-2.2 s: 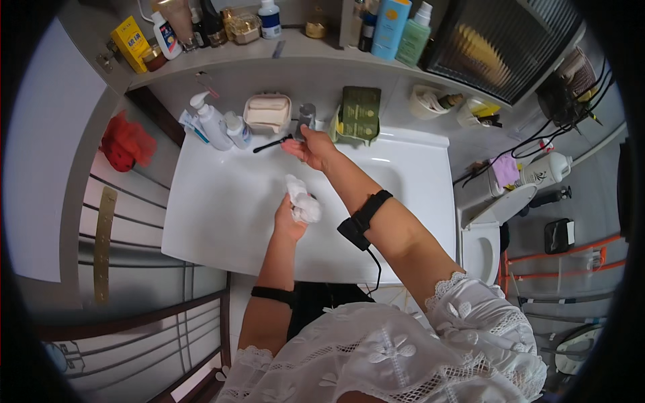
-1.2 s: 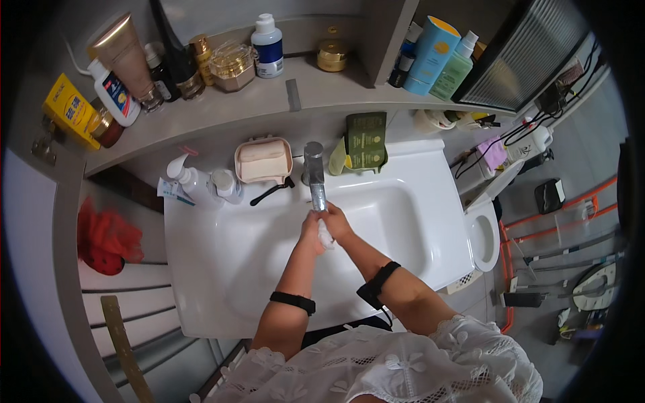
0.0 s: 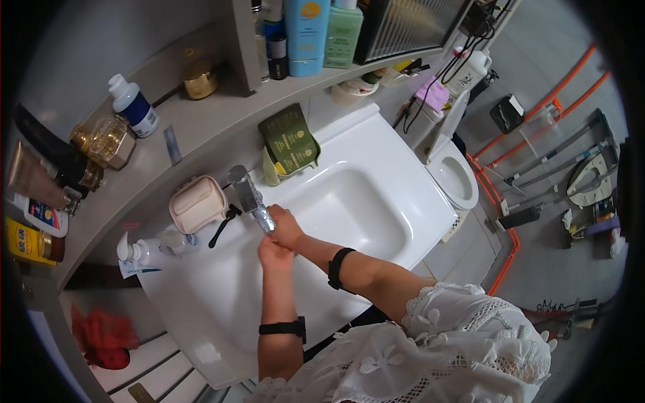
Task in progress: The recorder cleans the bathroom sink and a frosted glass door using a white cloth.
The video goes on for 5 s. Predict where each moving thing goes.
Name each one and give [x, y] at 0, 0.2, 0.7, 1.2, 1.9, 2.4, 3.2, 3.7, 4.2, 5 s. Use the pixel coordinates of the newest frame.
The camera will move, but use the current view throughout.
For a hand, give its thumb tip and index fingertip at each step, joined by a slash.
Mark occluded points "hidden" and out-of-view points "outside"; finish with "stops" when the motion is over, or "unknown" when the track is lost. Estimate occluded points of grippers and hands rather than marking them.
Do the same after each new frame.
white cloth: hidden hidden hidden hidden [276, 237] [264, 243] [275, 242] [282, 240] hidden hidden
left hand: [264, 231]/[275, 220] [253, 231]/[262, 221] [259, 235]/[267, 228] [259, 230]/[269, 222] [258, 227]/[268, 221] [247, 236]/[258, 226] [257, 236]/[269, 227] [263, 226]/[275, 225] [267, 231]/[277, 223] [257, 231]/[270, 228]
right hand: [263, 222]/[268, 219] [249, 238]/[253, 237] [266, 230]/[267, 224] [262, 233]/[260, 229] [266, 217]/[267, 216] [255, 238]/[259, 228] [265, 236]/[271, 239] [268, 212]/[268, 220] [270, 223]/[270, 219] [267, 221]/[268, 235]

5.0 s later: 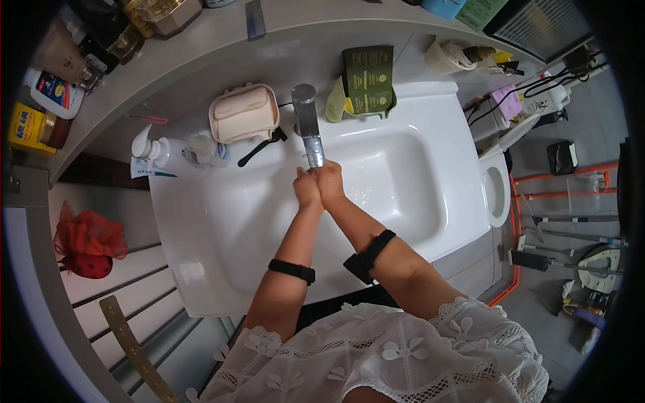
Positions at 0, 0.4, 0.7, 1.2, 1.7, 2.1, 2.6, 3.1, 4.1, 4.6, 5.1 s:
white cloth: hidden [315, 180] [321, 180] [316, 186] [318, 181] [322, 195] [319, 185] hidden hidden hidden [315, 192]
left hand: [299, 164]/[313, 165] [309, 167]/[309, 160] [312, 166]/[316, 161] [304, 163]/[314, 165] [307, 166]/[312, 160] [316, 167]/[323, 167] [307, 163]/[315, 162] [296, 173]/[311, 168] [296, 166]/[314, 163] [293, 163]/[311, 166] [325, 196]/[328, 183]
right hand: [314, 157]/[310, 171] [315, 165]/[315, 158] [318, 173]/[320, 166] [322, 164]/[324, 171] [325, 150]/[322, 160] [315, 174]/[323, 174] [320, 159]/[318, 169] [293, 187]/[292, 176] [307, 177]/[304, 177] [314, 150]/[308, 171] [301, 176]/[296, 173]

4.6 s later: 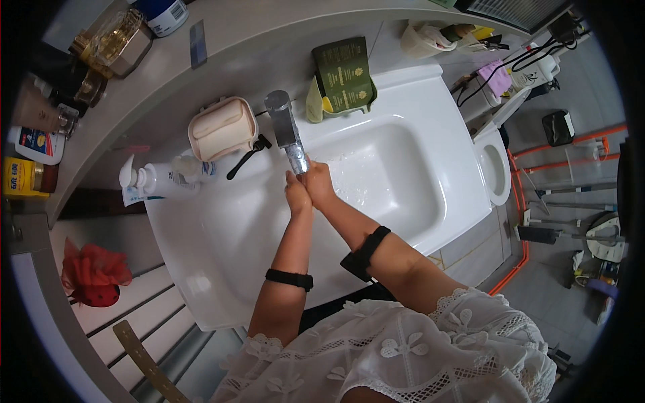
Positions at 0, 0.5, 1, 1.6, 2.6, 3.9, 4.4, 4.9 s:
white cloth: hidden [309, 195] [311, 198] [314, 201] [304, 191] [314, 218] [320, 204] [311, 124]
left hand: [284, 167]/[303, 168] [319, 198]/[321, 184] [316, 189]/[313, 190] [324, 199]/[321, 188] [317, 199]/[314, 195] [328, 224]/[319, 226] [309, 208]/[297, 201] [280, 161]/[290, 150]
right hand: [303, 153]/[299, 174] [292, 181]/[288, 177] [295, 163]/[292, 172] [297, 190]/[295, 185] [339, 132]/[334, 126] [310, 195]/[305, 206] [330, 214]/[330, 201] [306, 164]/[295, 141]

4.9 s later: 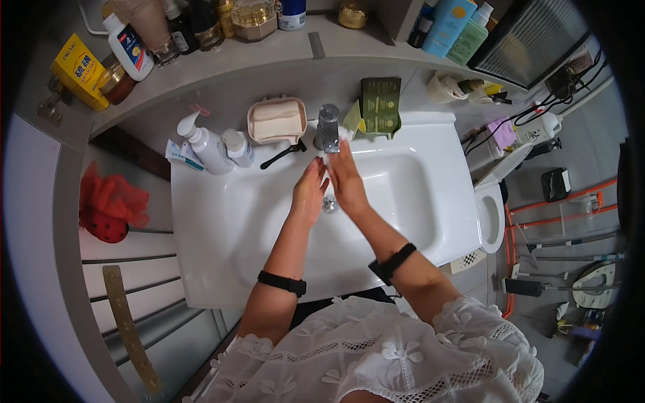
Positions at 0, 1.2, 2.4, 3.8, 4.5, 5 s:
white cloth: [345, 136] [330, 165] [331, 152] [327, 125] [336, 140] [325, 120]
left hand: [311, 162]/[319, 157] [305, 162]/[316, 159] [304, 169]/[309, 162] [326, 149]/[331, 152] [328, 148]/[334, 159] [329, 158]/[327, 159]
right hand: [333, 168]/[330, 146] [341, 174]/[329, 156] [331, 158]/[327, 149] [328, 137]/[322, 126] [337, 135]/[337, 137] [326, 142]/[320, 131]

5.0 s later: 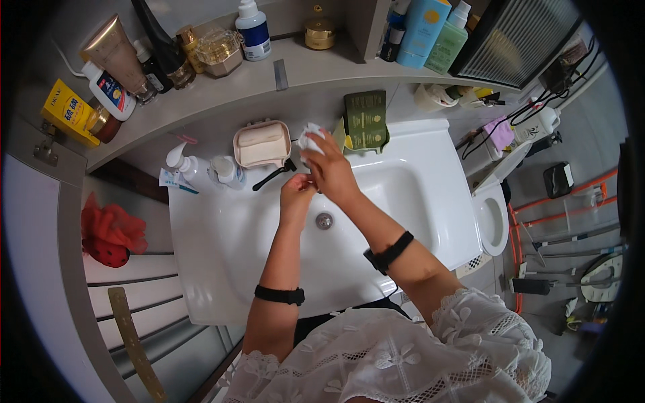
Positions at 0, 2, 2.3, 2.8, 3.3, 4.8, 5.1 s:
white cloth: [310, 140] [322, 175] [336, 205] [325, 149] [323, 172] [321, 188] [388, 184]
left hand: [317, 178]/[316, 178] [323, 167]/[315, 169] [328, 188]/[322, 187] [303, 190]/[306, 179] [312, 201]/[307, 183] [285, 239]/[280, 229] [297, 239]/[293, 231]
right hand: [312, 162]/[305, 152] [367, 237]/[359, 232] [349, 217]/[347, 192] [324, 158]/[323, 142] [326, 182]/[323, 166] [340, 199]/[327, 191] [400, 187]/[394, 180]

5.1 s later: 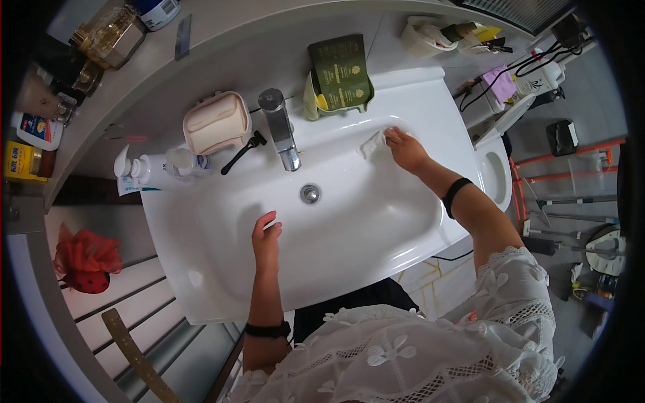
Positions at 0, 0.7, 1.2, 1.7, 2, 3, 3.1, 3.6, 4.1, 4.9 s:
white cloth: [375, 145] [275, 180] [261, 243] [230, 262] [222, 232] [369, 165] [343, 204] [365, 153] [344, 163] [372, 155]
left hand: [277, 223]/[273, 213] [250, 269]/[246, 259] [233, 278]/[229, 268] [222, 273]/[217, 264] [219, 277]/[213, 266] [258, 267]/[260, 256] [262, 267]/[262, 255] stops
right hand: [390, 147]/[382, 139] [274, 208]/[266, 186] [274, 245]/[262, 245] [236, 258]/[224, 253] [222, 235]/[218, 226] [358, 206]/[356, 189] [341, 237]/[336, 216] [357, 189]/[352, 171] [345, 189]/[335, 174] [366, 189]/[366, 166]

